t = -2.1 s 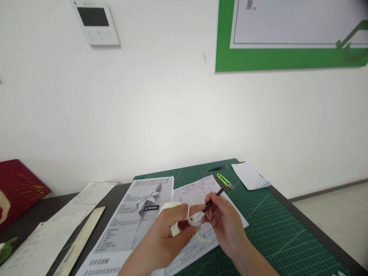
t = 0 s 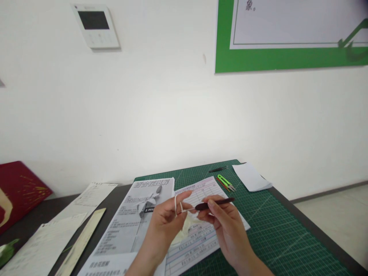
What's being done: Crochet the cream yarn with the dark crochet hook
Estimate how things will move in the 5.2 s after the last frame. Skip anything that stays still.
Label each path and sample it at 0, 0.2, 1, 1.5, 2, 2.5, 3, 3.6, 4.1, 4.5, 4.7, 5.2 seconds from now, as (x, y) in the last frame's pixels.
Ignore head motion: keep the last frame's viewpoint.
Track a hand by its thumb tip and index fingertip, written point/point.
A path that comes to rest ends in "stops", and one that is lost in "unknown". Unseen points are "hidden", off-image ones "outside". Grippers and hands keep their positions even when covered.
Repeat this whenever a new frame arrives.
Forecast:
dark crochet hook: (208, 205) (208, 206) (214, 207) (205, 225) (214, 222) (216, 216) (216, 218) (217, 219) (217, 220) (217, 217) (211, 210) (208, 207)
cream yarn crochet piece: (191, 217) (189, 219) (189, 210) (188, 212) (184, 217) (181, 220) (178, 225) (177, 231) (175, 235) (178, 237) (180, 233) (187, 222)
left hand: (190, 211)/(191, 193) (190, 211)/(190, 191) (187, 209)/(179, 188) (183, 212)/(176, 183) (180, 220)/(177, 184) (174, 222)/(175, 186) (170, 228)/(174, 191) (170, 234)/(178, 197) (168, 235)/(178, 199) (173, 237)/(186, 203) (181, 235)/(185, 203) (187, 223)/(189, 210)
right hand: (209, 200)/(206, 202) (209, 203)/(205, 203) (213, 206)/(208, 202) (205, 235)/(207, 227) (215, 226)/(211, 219) (220, 219)/(219, 211) (222, 221)/(219, 216) (223, 220)/(219, 217) (225, 223)/(219, 224) (223, 212)/(218, 213) (216, 202)/(211, 206) (213, 200)/(206, 203)

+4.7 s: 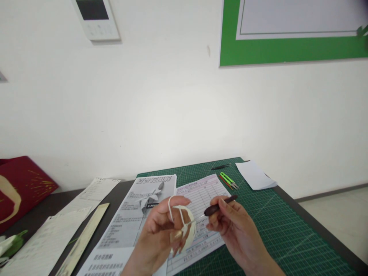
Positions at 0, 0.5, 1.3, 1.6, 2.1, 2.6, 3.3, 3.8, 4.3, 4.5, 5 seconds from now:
cream yarn crochet piece: (182, 232) (189, 220) (188, 217) (189, 215) (193, 213) (197, 219) (197, 218) (200, 217) (198, 219) stops
left hand: (183, 233)/(187, 202) (189, 222)/(191, 208) (191, 220)/(192, 204) (191, 215)/(195, 205) (191, 207)/(191, 198) (198, 210)/(191, 185) (194, 206)/(180, 179) (196, 205)/(185, 181) (197, 212)/(196, 188) (196, 214)/(198, 191) (195, 221)/(197, 191)
right hand: (219, 200)/(213, 205) (216, 199)/(209, 201) (216, 199)/(211, 200) (214, 198)/(209, 201) (214, 199)/(211, 198) (213, 204)/(212, 201) (213, 200)/(210, 198) (202, 213)/(200, 202) (203, 214)/(203, 207) stops

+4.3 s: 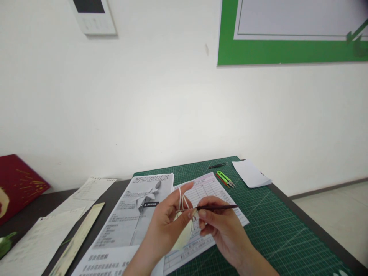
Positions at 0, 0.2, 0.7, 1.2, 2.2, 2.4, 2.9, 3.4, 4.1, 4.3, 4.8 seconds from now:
dark crochet hook: (208, 208) (208, 207) (207, 207) (207, 206) (205, 208) (207, 211) (208, 212) (204, 207) (218, 211) (216, 226) (209, 220)
cream yarn crochet piece: (195, 216) (196, 216) (195, 216) (194, 217) (191, 221) (190, 221) (192, 220) (188, 216) (195, 209) (193, 208) (185, 215)
left hand: (194, 209)/(193, 185) (193, 211)/(195, 188) (193, 218)/(195, 188) (192, 217)/(193, 189) (185, 219)/(189, 187) (186, 218)/(189, 187) (187, 220)/(192, 188) (185, 214)/(183, 184) (191, 207)/(178, 183) (190, 208)/(175, 183) (178, 218)/(179, 179)
right hand: (200, 211)/(200, 204) (201, 211)/(201, 204) (201, 212)/(202, 205) (201, 212)/(202, 204) (193, 219)/(197, 204) (191, 221)/(197, 208) (188, 223)/(199, 217) (208, 205)/(206, 202) (207, 212)/(212, 208) (206, 223)/(207, 217) (203, 227)/(204, 218)

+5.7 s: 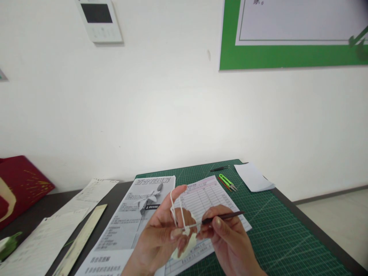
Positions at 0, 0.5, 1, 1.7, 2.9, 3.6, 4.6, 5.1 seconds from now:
dark crochet hook: (214, 219) (219, 220) (223, 223) (229, 230) hidden (202, 239) (207, 229) (219, 239)
cream yarn crochet piece: (186, 232) (186, 237) (185, 238) (185, 235) (190, 223) (191, 220) (193, 216) (192, 215)
left hand: (178, 233)/(183, 188) (178, 235)/(186, 190) (178, 237)/(189, 193) (178, 235)/(187, 191) (184, 224)/(185, 183) (183, 222)/(181, 181) (187, 214)/(179, 182) (187, 212)/(182, 182)
right hand: (214, 221)/(211, 217) (220, 222)/(216, 218) (223, 230)/(218, 227) (223, 236)/(217, 232) unknown

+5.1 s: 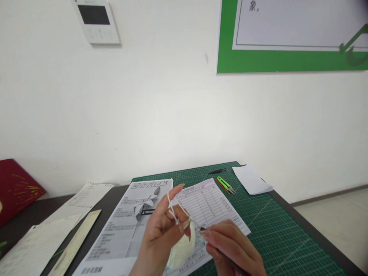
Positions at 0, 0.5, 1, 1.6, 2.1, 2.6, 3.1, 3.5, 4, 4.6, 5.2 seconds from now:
dark crochet hook: (219, 247) (234, 232) (226, 218) (211, 213) (211, 213) (207, 212) (208, 214) (209, 212) (212, 217) (210, 218) (199, 259)
cream yarn crochet piece: (190, 222) (190, 223) (189, 227) (193, 220) (194, 219) (191, 218) (194, 225) (199, 227) (199, 230) (192, 226) (192, 232)
left hand: (185, 219)/(180, 187) (186, 218)/(184, 187) (184, 224)/(187, 191) (191, 220)/(188, 189) (193, 217)/(193, 195) (193, 219)/(192, 197) (192, 222)/(197, 205) (194, 224)/(197, 202) (194, 221)/(199, 204) (192, 230)/(198, 207) (186, 231)/(191, 199)
right hand: (212, 247)/(204, 238) (220, 232)/(215, 227) (227, 213)/(217, 215) (213, 208)/(206, 209) (210, 208)/(207, 210) (209, 207)/(204, 207) (207, 208)/(205, 214) (204, 211)/(200, 210) (203, 215)/(199, 216) (193, 235)/(195, 219) (193, 237)/(195, 215)

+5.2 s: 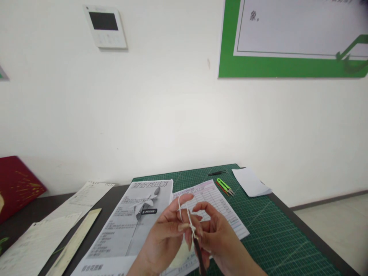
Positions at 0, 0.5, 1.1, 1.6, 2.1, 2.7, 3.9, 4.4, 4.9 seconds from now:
dark crochet hook: (199, 255) (203, 244) (209, 219) (212, 213) (215, 214) (226, 221) hidden (195, 245) (198, 241)
cream yarn crochet piece: (193, 229) (191, 222) (190, 220) (189, 223) (189, 225) (189, 226) (183, 220) (183, 222) (185, 222)
left hand: (187, 228)/(193, 197) (185, 221)/(186, 191) (184, 221)/(182, 190) (182, 225)/(181, 190) (183, 225)/(183, 190) (184, 225)/(181, 188) (178, 222)/(166, 180) (179, 224)/(175, 180) (180, 223)/(165, 180)
right hand: (194, 234)/(196, 214) (183, 271)/(199, 213) (209, 218)/(205, 212) (214, 209)/(208, 209) (217, 210)/(212, 210) (228, 219)/(221, 218) unknown

